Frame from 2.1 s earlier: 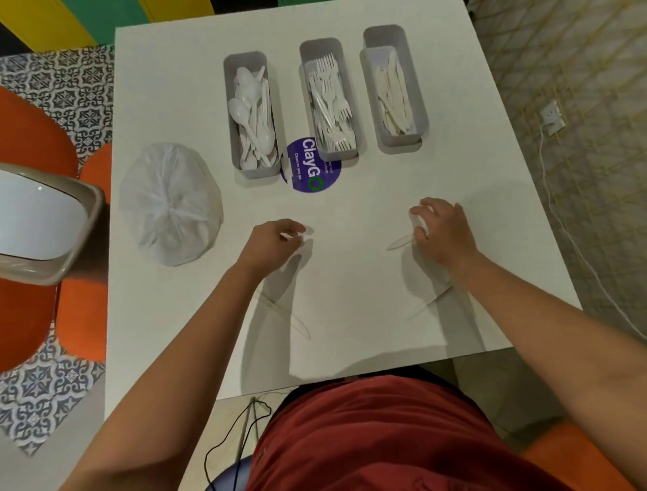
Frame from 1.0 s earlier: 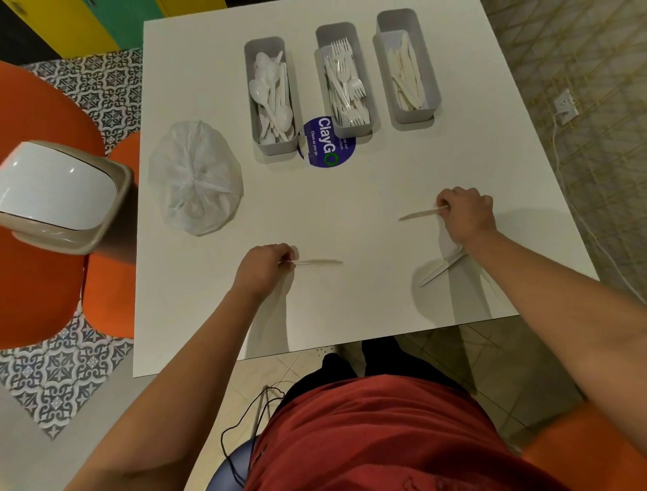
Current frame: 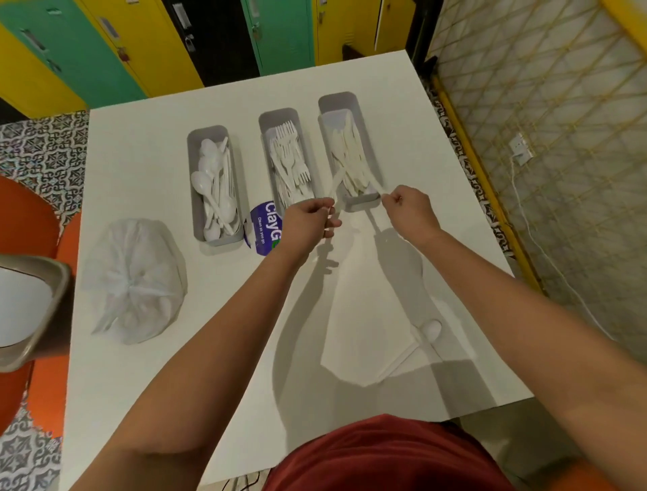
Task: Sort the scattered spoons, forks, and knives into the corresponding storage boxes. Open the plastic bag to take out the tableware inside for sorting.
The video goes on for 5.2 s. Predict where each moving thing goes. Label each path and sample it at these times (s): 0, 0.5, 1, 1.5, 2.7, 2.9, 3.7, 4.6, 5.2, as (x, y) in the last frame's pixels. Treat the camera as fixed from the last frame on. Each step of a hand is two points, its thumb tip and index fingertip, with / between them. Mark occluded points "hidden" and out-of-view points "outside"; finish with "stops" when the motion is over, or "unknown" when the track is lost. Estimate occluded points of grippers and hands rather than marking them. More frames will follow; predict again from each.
white plastic knife: (335, 189) (347, 144) hidden hidden hidden hidden hidden hidden hidden
white plastic knife: (372, 182) (361, 140) hidden hidden hidden hidden hidden hidden hidden
white plastic spoon: (410, 349) (410, 349) (410, 349) (410, 349) (346, 282) (319, 253) (231, 187) hidden hidden
white plastic knife: (433, 354) (433, 354) (433, 354) (433, 354) (407, 282) (393, 236) (353, 157) hidden hidden
left hand: (321, 213)/(332, 205) (342, 147)/(346, 142) (355, 212)/(362, 208) (396, 344)/(392, 331) (333, 324)/(337, 320) (305, 295)/(315, 292) (228, 223)/(237, 221) (223, 214)/(217, 205) (150, 261)/(136, 244)
right hand: (387, 194)/(391, 208) (369, 145)/(375, 159) (416, 192)/(417, 193) (446, 299)/(448, 293) (419, 303)/(409, 297) (405, 265)/(394, 260) (353, 167)/(357, 184) (351, 174)/(354, 168) (217, 238)/(211, 234)

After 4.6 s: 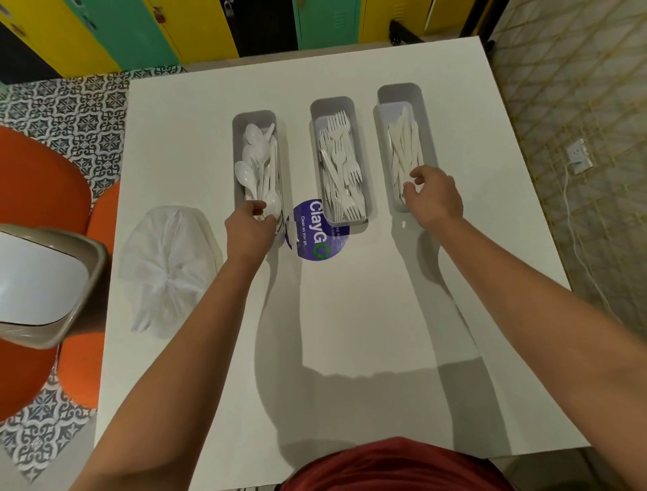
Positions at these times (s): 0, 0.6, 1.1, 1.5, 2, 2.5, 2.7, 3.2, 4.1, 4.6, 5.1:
white plastic bag: (168, 270) (168, 270) (168, 270) (173, 273) (202, 312) (276, 355) (296, 358) (358, 347) (387, 350) (368, 342) (373, 335)
left hand: (268, 214)/(262, 203) (192, 262)/(178, 241) (177, 299)/(139, 281) (171, 314)/(152, 299) (180, 357)/(171, 333) (239, 363)/(250, 353) (262, 356)/(277, 352) (322, 341)/(333, 325) (360, 338)/(355, 331) (319, 348)/(312, 340) (366, 367)/(369, 325)
right hand: (410, 182)/(413, 174) (262, 243)/(255, 237) (197, 278)/(159, 256) (182, 287)/(169, 270) (207, 320)/(208, 316) (274, 366)/(283, 362) (301, 355)/(309, 352) (376, 346)/(371, 342) (400, 340)/(395, 347) (437, 326)/(432, 319) (400, 369)/(383, 336)

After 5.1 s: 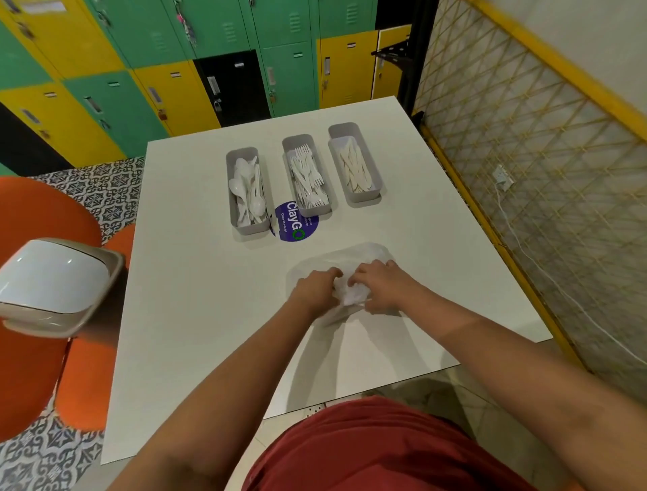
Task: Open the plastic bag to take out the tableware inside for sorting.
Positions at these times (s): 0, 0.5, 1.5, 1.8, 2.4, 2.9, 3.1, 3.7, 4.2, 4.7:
white plastic bag: (344, 282) (338, 283) (332, 275) (338, 274) (338, 279) (343, 280) (344, 278) (337, 276) (337, 275) (343, 273)
left hand: (340, 301)/(339, 273) (287, 277)/(292, 283) (284, 251)/(289, 247) (323, 226)/(328, 209) (307, 285)/(295, 256) (328, 255)/(338, 242) (337, 267)/(354, 269) (329, 282)/(318, 258) (322, 265)/(320, 246) (328, 283)/(316, 254)
right hand: (366, 300)/(351, 281) (404, 268)/(398, 279) (388, 235)/(370, 225) (379, 232)/(355, 221) (364, 258)/(354, 253) (372, 266)/(368, 263) (370, 251)/(362, 250) (361, 265)/(350, 252) (340, 274)/(336, 269) (365, 291)/(378, 246)

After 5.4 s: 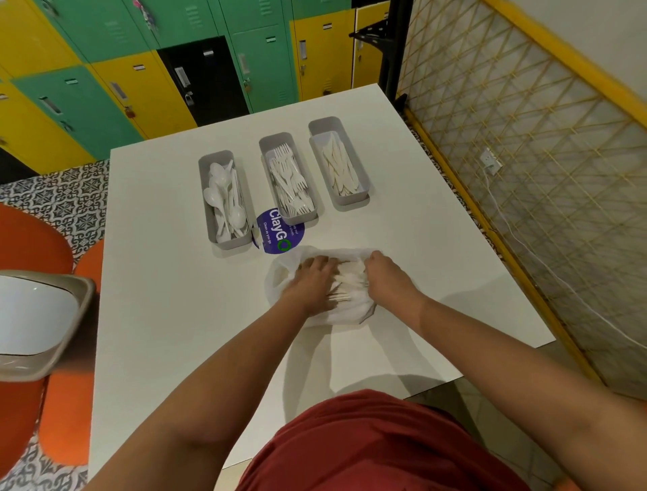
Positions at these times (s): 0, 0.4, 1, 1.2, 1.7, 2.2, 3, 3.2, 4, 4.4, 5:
white plastic bag: (329, 288) (325, 287) (326, 291) (324, 291) (329, 301) (335, 303) stops
bunch of white plastic cutlery: (342, 281) (343, 288) (342, 295) (339, 297) (339, 270) (295, 253) (268, 262) (264, 270) (247, 272) (259, 234) (274, 172)
white plastic knife: hidden hidden hidden hidden hidden hidden hidden hidden (282, 273) (339, 210) (352, 179)
left hand: (336, 301)/(336, 259) (334, 302)/(338, 275) (326, 311)/(328, 288) (329, 306)/(324, 286) (334, 282)/(338, 272) (315, 241)/(317, 238) (285, 269)/(295, 255) (285, 269)/(291, 255) (277, 264)/(291, 259) (285, 234)/(289, 230) (294, 193)/(298, 191)
right hand: (374, 279)/(368, 261) (381, 298)/(356, 254) (379, 306)/(361, 263) (377, 302)/(363, 262) (376, 272)/(364, 256) (328, 253)/(323, 261) (271, 251)/(283, 249) (271, 253)/(281, 260) (284, 248)/(281, 255) (334, 200)/(331, 199) (352, 171)/(341, 167)

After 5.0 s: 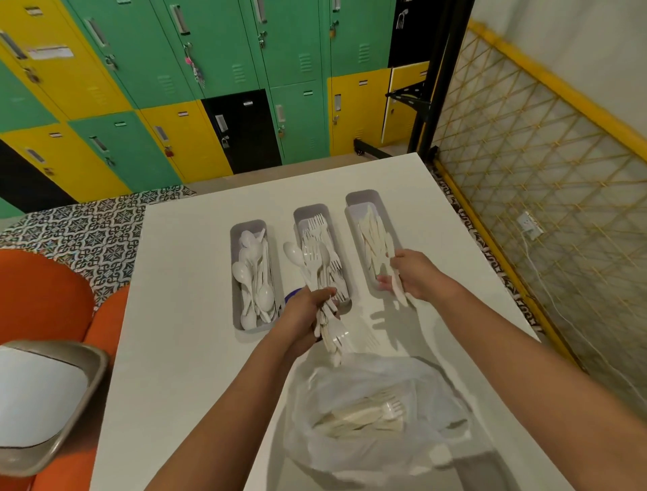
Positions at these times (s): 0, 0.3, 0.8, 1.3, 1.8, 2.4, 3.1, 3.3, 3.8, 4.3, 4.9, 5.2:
bunch of white plastic cutlery: (319, 294) (319, 278) (314, 281) (317, 289) (299, 292) (295, 295) (291, 306) (280, 312) (244, 315) (240, 307) (262, 289) (268, 292)
white plastic knife: (394, 271) (386, 251) hidden hidden hidden hidden hidden hidden hidden hidden hidden hidden
white plastic fork: hidden hidden hidden (322, 280) (336, 263) (317, 247) hidden hidden hidden hidden hidden hidden
white plastic spoon: hidden hidden hidden hidden hidden hidden (288, 280) (282, 283) (264, 279) (258, 272) hidden hidden
white plastic fork: hidden hidden hidden hidden hidden hidden hidden hidden hidden (255, 321) (307, 261) (314, 261)
left hand: (333, 293)/(338, 292) (332, 276)/(340, 272) (325, 276)/(330, 269) (325, 284)/(321, 274) (298, 286)/(311, 284) (296, 289)/(305, 283) (298, 301)/(298, 290) (287, 292)/(283, 292) (243, 306)/(249, 302) (241, 297)/(248, 294) (267, 292)/(273, 281) (274, 298)/(279, 286)
right hand: (395, 264)/(383, 257) (390, 249)/(383, 234) (340, 240)/(342, 245) (315, 275)/(322, 275) (332, 261)/(330, 260) (301, 258)/(307, 263) (292, 294)/(296, 294) (289, 295)/(288, 292) (271, 290)/(271, 290) (254, 304)/(260, 312) (315, 276)/(311, 279) (328, 265)/(330, 276)

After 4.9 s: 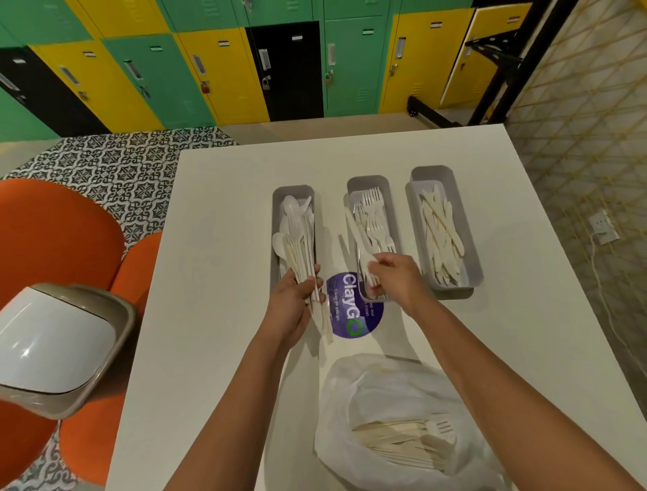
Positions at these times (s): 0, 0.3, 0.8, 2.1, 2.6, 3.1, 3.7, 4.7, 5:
bunch of white plastic cutlery: (307, 275) (314, 279) (316, 286) (277, 293) (285, 291) (269, 296) (297, 280) (340, 275) (339, 275)
white plastic spoon: hidden hidden hidden (292, 263) (306, 257) (302, 250) hidden hidden hidden
white plastic knife: hidden hidden hidden hidden hidden hidden (314, 301) (442, 228) hidden
left hand: (312, 279)/(321, 268) (319, 287)/(327, 274) (322, 289)/(334, 277) (285, 297)/(291, 284) (291, 291)/(295, 280) (278, 294)/(276, 285) (303, 280)/(307, 269) (352, 271)/(357, 270) (348, 268)/(354, 265)
right hand: (369, 267)/(363, 269) (384, 255)/(384, 268) (358, 254)/(366, 261) (293, 263)/(300, 270) (302, 268)/(305, 279) (294, 269)/(307, 277) (316, 296)/(310, 294) (410, 256)/(414, 263) (363, 302)/(358, 303)

